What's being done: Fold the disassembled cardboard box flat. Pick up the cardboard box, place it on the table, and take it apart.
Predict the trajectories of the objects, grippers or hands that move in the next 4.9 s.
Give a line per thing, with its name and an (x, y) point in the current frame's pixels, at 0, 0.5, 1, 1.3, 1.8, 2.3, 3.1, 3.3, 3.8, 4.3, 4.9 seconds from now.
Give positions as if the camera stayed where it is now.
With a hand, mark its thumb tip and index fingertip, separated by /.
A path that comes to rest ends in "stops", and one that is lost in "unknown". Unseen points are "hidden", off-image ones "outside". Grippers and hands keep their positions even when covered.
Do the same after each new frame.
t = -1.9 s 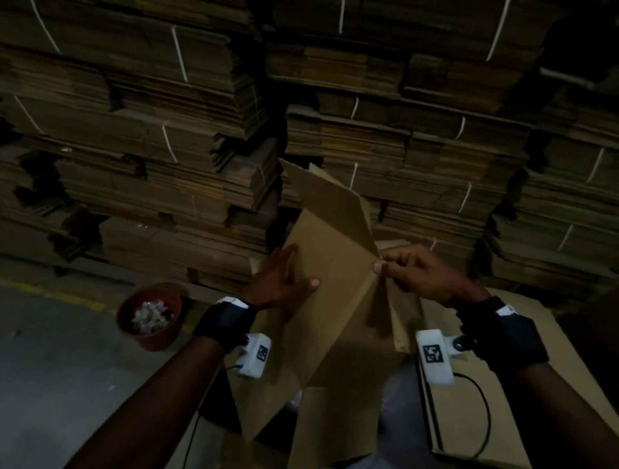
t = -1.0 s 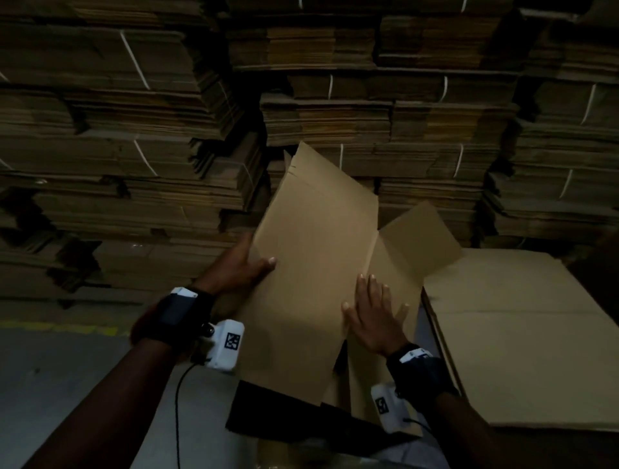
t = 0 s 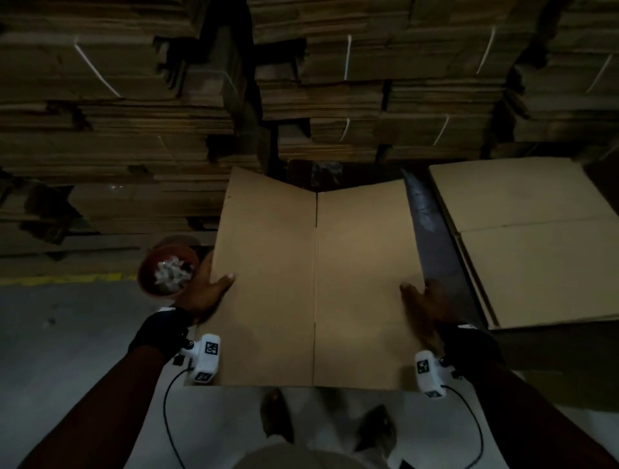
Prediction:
flattened brown cardboard box: (315, 285) (399, 262) (560, 263) (572, 258) (524, 239) (522, 238) (525, 230) stops
left hand: (235, 273)/(226, 251) (324, 215)/(314, 180) (524, 179)/(530, 148) (555, 173)/(562, 151) (499, 171)/(476, 167) (498, 164)/(494, 159) (599, 285)/(591, 279) outside outside outside outside
right hand: (400, 281)/(410, 289) (508, 292)/(507, 287) outside outside (596, 303)/outside (581, 291)/(612, 326) outside outside outside outside outside

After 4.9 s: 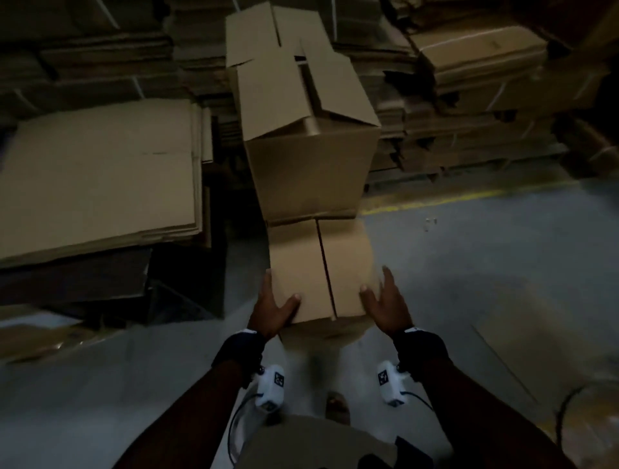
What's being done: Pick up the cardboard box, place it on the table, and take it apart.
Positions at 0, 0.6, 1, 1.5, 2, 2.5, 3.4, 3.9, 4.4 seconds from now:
small brown cardboard box: (321, 278) (299, 315) (185, 399) outside outside outside outside outside outside
left hand: (298, 294)/(268, 271) (276, 344)/(238, 324) outside outside outside outside outside outside outside
right hand: (363, 288)/(385, 268) (339, 313)/(351, 279) (209, 405)/(224, 344) outside outside outside outside outside outside

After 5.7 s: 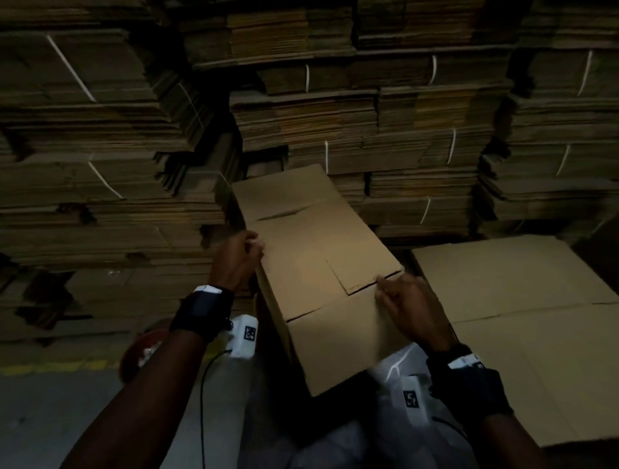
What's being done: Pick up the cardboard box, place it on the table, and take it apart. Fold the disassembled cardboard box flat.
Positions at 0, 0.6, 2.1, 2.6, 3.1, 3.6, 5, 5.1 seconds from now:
small brown cardboard box: (319, 280) (318, 281) (315, 270) (317, 261) (317, 253) (316, 271) (347, 268) (349, 259)
left hand: (263, 243)/(258, 240) (322, 271)/(325, 267) (284, 315)/(246, 275) (270, 305)/(231, 280) (278, 295)/(253, 288) (284, 289)/(248, 257) (282, 267)/(270, 238) (279, 264)/(268, 238)
right hand: (377, 293)/(374, 285) (350, 281)/(349, 264) (362, 301)/(370, 281) (283, 291)/(295, 299) (284, 284)/(291, 296) (361, 248)/(371, 259) (411, 273)/(425, 246) (416, 267)/(428, 250)

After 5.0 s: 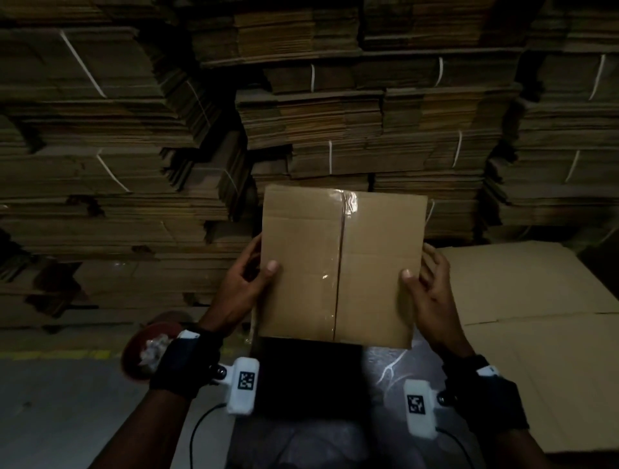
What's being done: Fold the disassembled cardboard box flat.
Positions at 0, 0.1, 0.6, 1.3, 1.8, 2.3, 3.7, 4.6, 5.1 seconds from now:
small brown cardboard box: (340, 266) (342, 257) (337, 287) (330, 301) (327, 305) (326, 304) (327, 307) (322, 314) (325, 312)
strip of clear packing tape: (339, 263) (339, 263) (339, 263) (339, 263) (339, 263) (330, 261) (332, 246) (312, 197) (316, 173)
left hand: (276, 263)/(266, 234) (273, 260)/(264, 234) (254, 221)/(268, 214) (275, 270)/(273, 256) (304, 328)/(306, 291) (321, 284)/(308, 291) (333, 256)/(336, 241) (316, 207)/(312, 211) (324, 177)/(322, 171)
right hand: (405, 273)/(419, 247) (410, 268)/(422, 251) (425, 240)/(424, 216) (363, 270)/(384, 246) (360, 270)/(383, 247) (360, 272)/(383, 247) (358, 271)/(385, 244) stops

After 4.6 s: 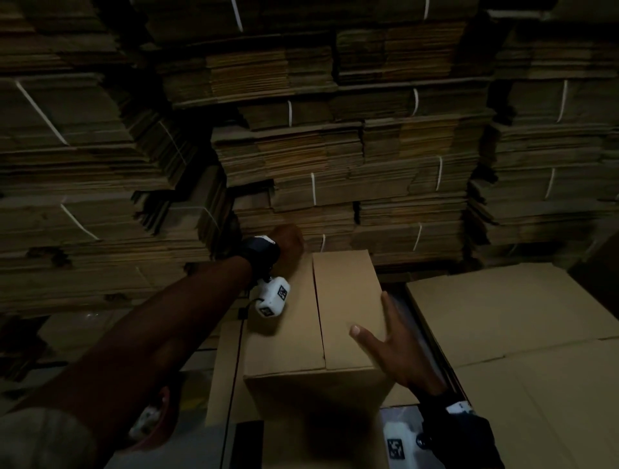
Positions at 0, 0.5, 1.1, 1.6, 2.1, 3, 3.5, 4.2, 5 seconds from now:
small brown cardboard box: (317, 353) (320, 351) (339, 344) (345, 334) (339, 333) (339, 333) (339, 333) (339, 333) (328, 337)
strip of clear packing tape: (298, 242) (302, 219) (266, 323) (207, 390) outside hidden hidden hidden hidden
left hand: (303, 249)/(299, 252) (309, 220)/(306, 213) (283, 317)/(275, 332) (215, 387)/(220, 386) outside (45, 403)/(43, 405) (17, 395)/(19, 396) outside (305, 364)/(296, 338)
right hand: (355, 327)/(381, 290) (352, 323)/(384, 288) (353, 324)/(381, 290) (331, 341)/(357, 304) outside/(143, 445) (63, 392)/(77, 376) (56, 383)/(78, 373) (251, 448)/(274, 409) (331, 356)/(355, 318)

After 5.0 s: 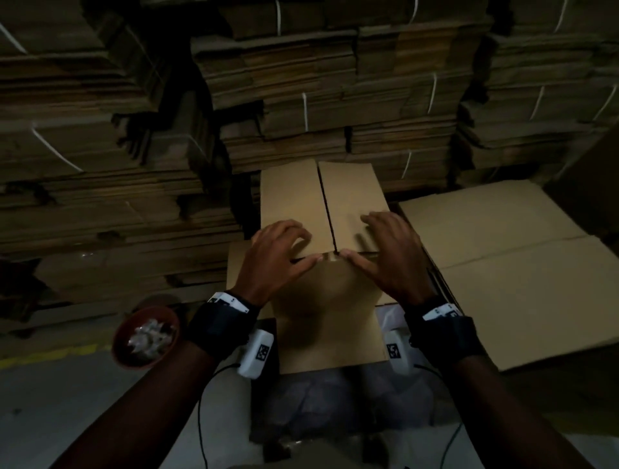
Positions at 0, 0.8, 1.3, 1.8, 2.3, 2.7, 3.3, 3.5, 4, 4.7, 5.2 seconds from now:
small brown cardboard box: (324, 259) (302, 260) (305, 251) (332, 242) (331, 244) (329, 241) (330, 237) (329, 240) (348, 233) (350, 225) (327, 262)
left hand: (322, 256)/(310, 238) (279, 239)/(239, 258) (268, 210)/(237, 213) (318, 200)/(311, 195) (344, 233)/(349, 231) (334, 209)/(343, 205) (297, 211)/(247, 231) (311, 266)/(274, 265) (334, 263)/(288, 247) (324, 250)/(290, 232) (319, 224)/(279, 199)
right hand: (343, 250)/(363, 219) (389, 203)/(398, 189) (388, 222)/(391, 200) (377, 251)/(368, 245) (364, 233)/(359, 219) (347, 225)/(342, 229) (410, 240)/(422, 202) (396, 274)/(403, 213) (364, 253)/(360, 228) (347, 226)/(335, 228) (437, 209)/(411, 208)

